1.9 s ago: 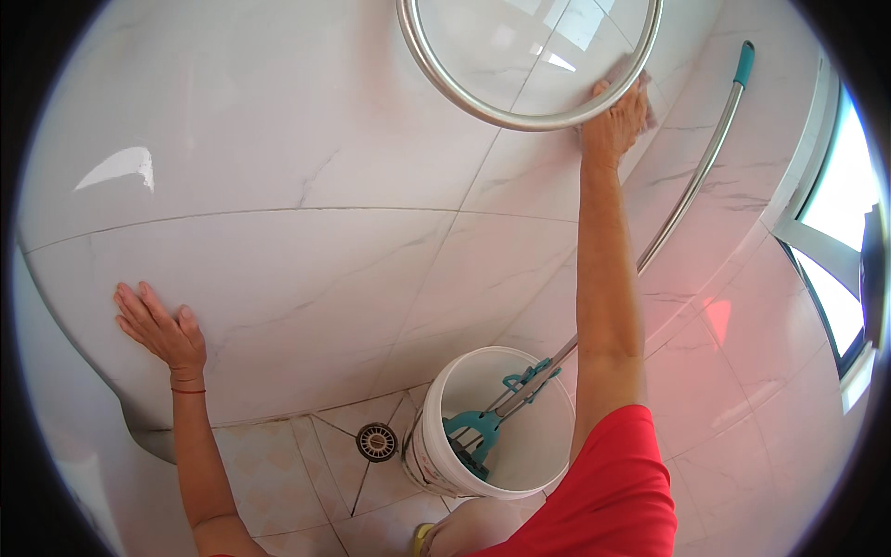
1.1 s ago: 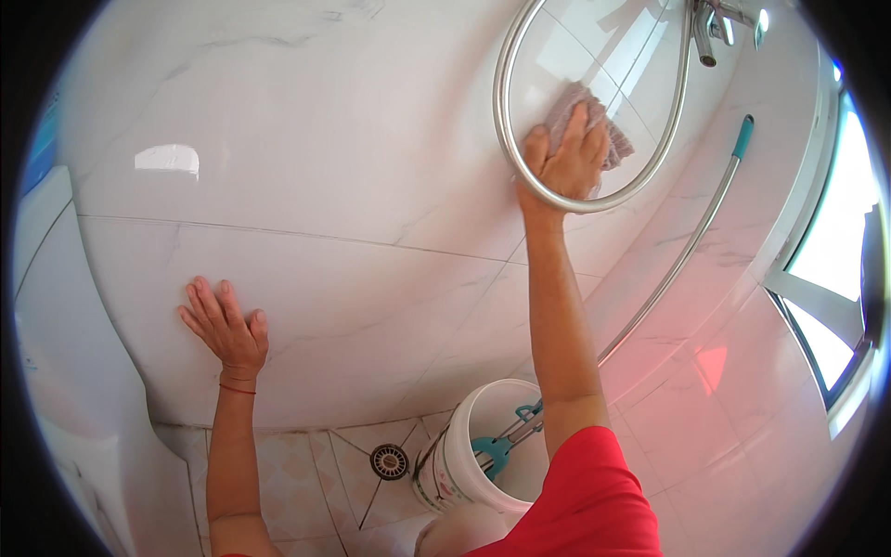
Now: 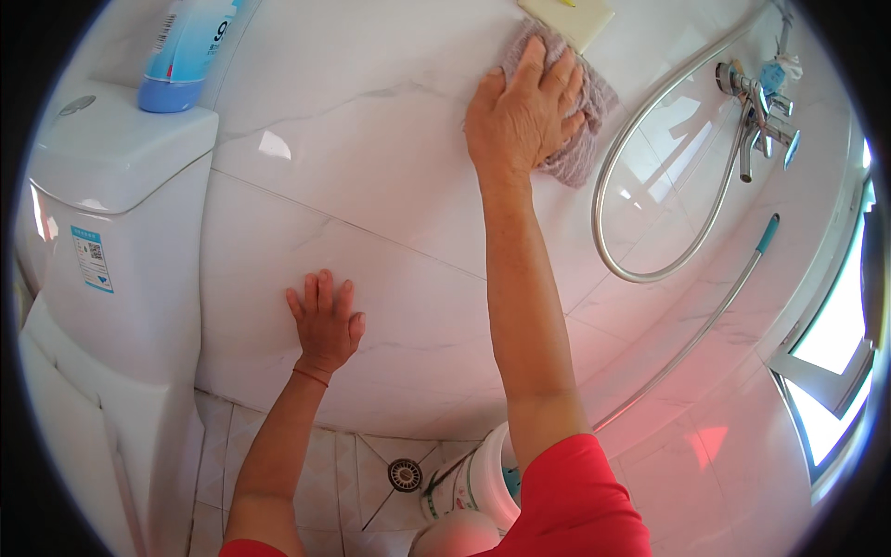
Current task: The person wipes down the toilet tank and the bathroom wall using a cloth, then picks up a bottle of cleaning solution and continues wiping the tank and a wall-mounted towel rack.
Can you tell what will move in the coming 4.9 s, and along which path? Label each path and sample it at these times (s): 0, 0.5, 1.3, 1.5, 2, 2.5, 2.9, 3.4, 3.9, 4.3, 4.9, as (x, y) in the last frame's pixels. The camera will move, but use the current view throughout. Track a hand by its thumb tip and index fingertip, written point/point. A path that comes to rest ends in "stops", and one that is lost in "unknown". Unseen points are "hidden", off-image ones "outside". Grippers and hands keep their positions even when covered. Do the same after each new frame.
mauve ribbed cleaning cloth: (560, 103) (360, 135) (364, 138) (410, 152) (439, 56) (270, 154) (244, 303) (254, 338) (342, 356) (325, 336) (301, 305)
left hand: (355, 313)/(343, 282) (274, 204)/(282, 147) (416, 184)/(407, 126) (433, 196)/(453, 146) (434, 113)/(476, 77) (320, 188)/(292, 142) (288, 315)/(246, 293) (235, 312)/(223, 314) (341, 354)/(343, 330) (329, 295)/(330, 254) (333, 350)/(346, 319)
right hand: (497, 78)/(534, 46) (347, 137)/(367, 64) (491, 317)/(518, 340) (487, 318)/(517, 340) unknown

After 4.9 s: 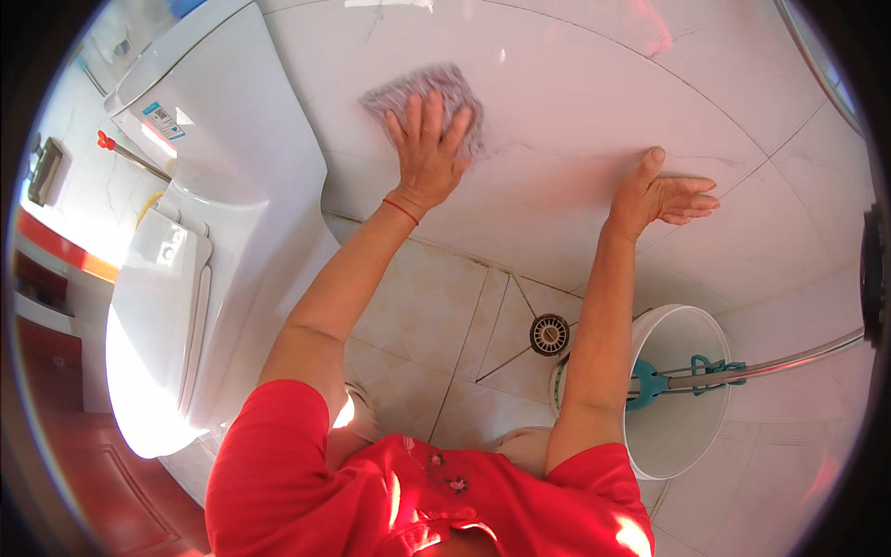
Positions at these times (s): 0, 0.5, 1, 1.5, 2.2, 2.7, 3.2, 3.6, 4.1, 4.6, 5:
mauve ribbed cleaning cloth: (426, 111) (536, 179) (529, 168) (545, 177) (731, 244) (799, 254) (693, 260) (549, 235) (389, 185) (487, 232) (545, 257)
left hand: (471, 163)/(479, 123) (538, 225)/(571, 204) (534, 227)/(559, 202) (502, 147)/(514, 112) (441, 113)/(393, 69) (448, 112)/(394, 65) (456, 105)/(410, 61) (340, 59)/(293, 30) (179, 69)/(144, 56) (259, 53)/(260, 32) (290, 36)/(238, 10)
right hand: (660, 144)/(709, 189) (663, 148)/(712, 191) (564, 189)/(619, 159) (478, 188)/(532, 166) (738, 228)/(750, 253) (814, 254)/(815, 265) (734, 259)/(726, 256) (583, 239)/(567, 233) (418, 196)/(405, 188) (533, 252)/(509, 249) (581, 263)/(567, 256)

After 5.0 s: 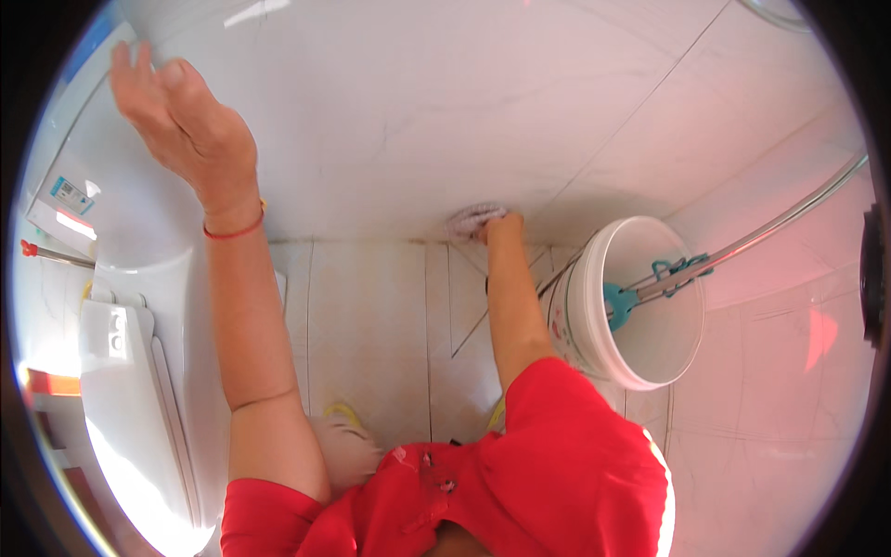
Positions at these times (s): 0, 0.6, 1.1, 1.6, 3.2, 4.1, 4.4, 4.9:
mauve ribbed cleaning cloth: (477, 220) (635, 39) hidden hidden (670, 104) (545, 154) (441, 59) hidden
left hand: (188, 55)/(134, 46) (280, 65)/(240, 32) (338, 74)/(296, 35) (339, 71)/(304, 35) (353, 88)/(320, 53) (478, 128)/(462, 77) (418, 93)/(420, 46) unknown
right hand: (514, 216)/(499, 213) (633, 42)/(671, 47) unknown

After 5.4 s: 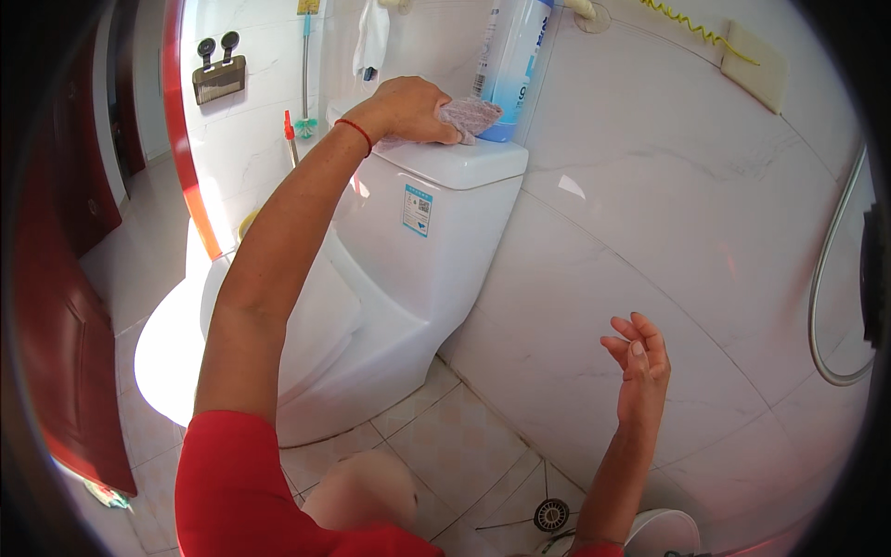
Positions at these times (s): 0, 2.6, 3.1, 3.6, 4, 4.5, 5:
mauve ribbed cleaning cloth: (465, 117) hidden hidden hidden (465, 120) (533, 157) (433, 98)
blue and white cleaner bottle: (512, 67) (492, 383) (459, 372) (468, 369) (462, 376) stops
right hand: (636, 339)/(635, 315) (465, 393)/(501, 388) (442, 384)/(474, 376) (458, 386)/(492, 375) (568, 381)/(589, 375) (631, 407)/(643, 402) (648, 413)/(663, 418)

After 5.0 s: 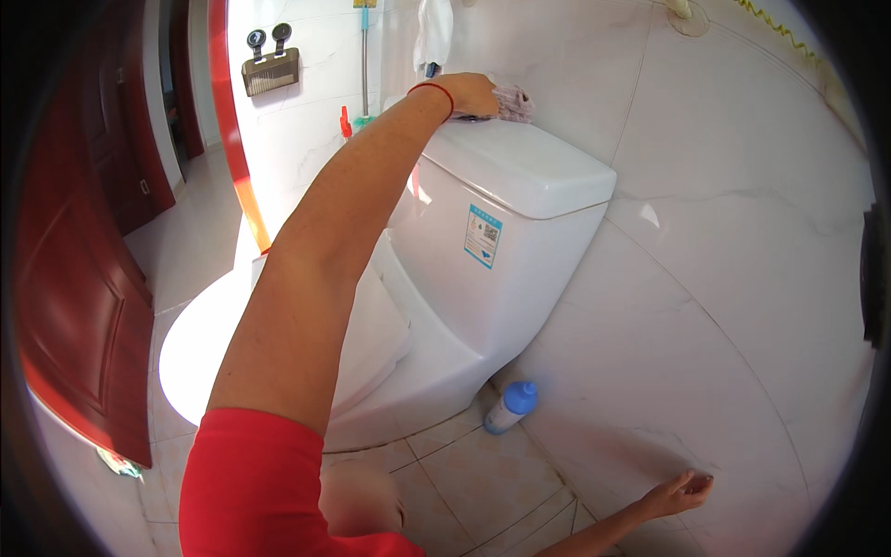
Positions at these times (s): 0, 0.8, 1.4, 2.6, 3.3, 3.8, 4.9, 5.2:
mauve ribbed cleaning cloth: (507, 100) (460, 104) (594, 188) (581, 154) (564, 168) (573, 198) (508, 341) (487, 350)
left hand: (489, 118)/(488, 107) (440, 116)/(438, 108) (568, 191)/(572, 168) (568, 167)/(561, 138) (546, 164)/(554, 145) (558, 225)/(591, 221) (492, 361)/(503, 357) (465, 375)/(473, 373)
right hand: (696, 473)/(709, 479) (715, 492)/(703, 484) (715, 488)/(703, 483) (712, 491)/(702, 485) (711, 492)/(701, 486) stops

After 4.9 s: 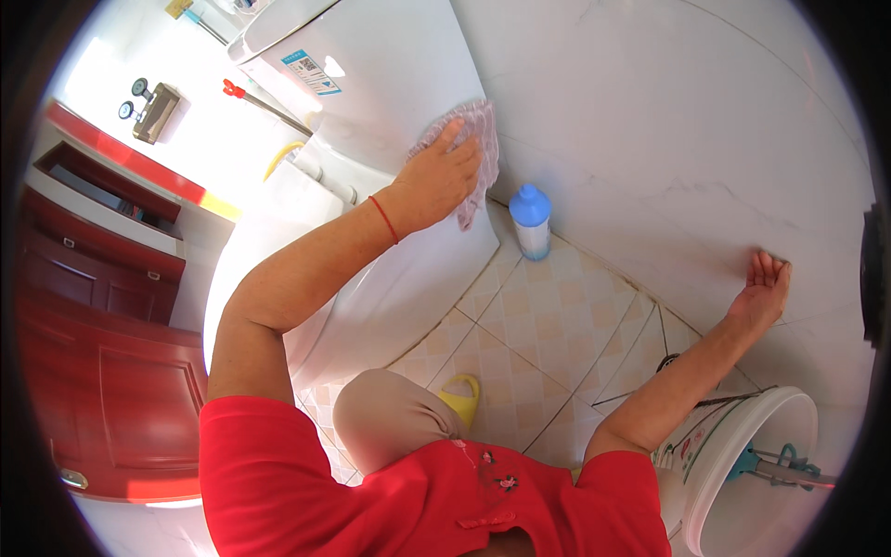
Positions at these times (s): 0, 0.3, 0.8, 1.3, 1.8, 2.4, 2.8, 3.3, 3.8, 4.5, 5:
mauve ribbed cleaning cloth: (461, 153) (436, 174) (443, 203) (266, 120) (253, 104) (282, 90) (332, 87) (280, 114) (317, 122) (401, 147) (271, 133)
left hand: (455, 182)/(467, 172) (429, 211)/(437, 204) (441, 231)/(445, 227) (253, 124)/(265, 110) (242, 96)/(254, 91) (288, 73)/(296, 63) (342, 84)/(350, 77) (265, 92)/(278, 85) unknown
right hand: (787, 267)/(776, 259) (787, 265)/(775, 260) (779, 261)/(766, 257) (784, 264)/(769, 259) (785, 260)/(770, 256) (779, 260)/(763, 254) (778, 258)/(762, 251) (781, 266)/(767, 259) (779, 266)/(766, 261) (774, 265)/(760, 256) (771, 265)/(757, 259)

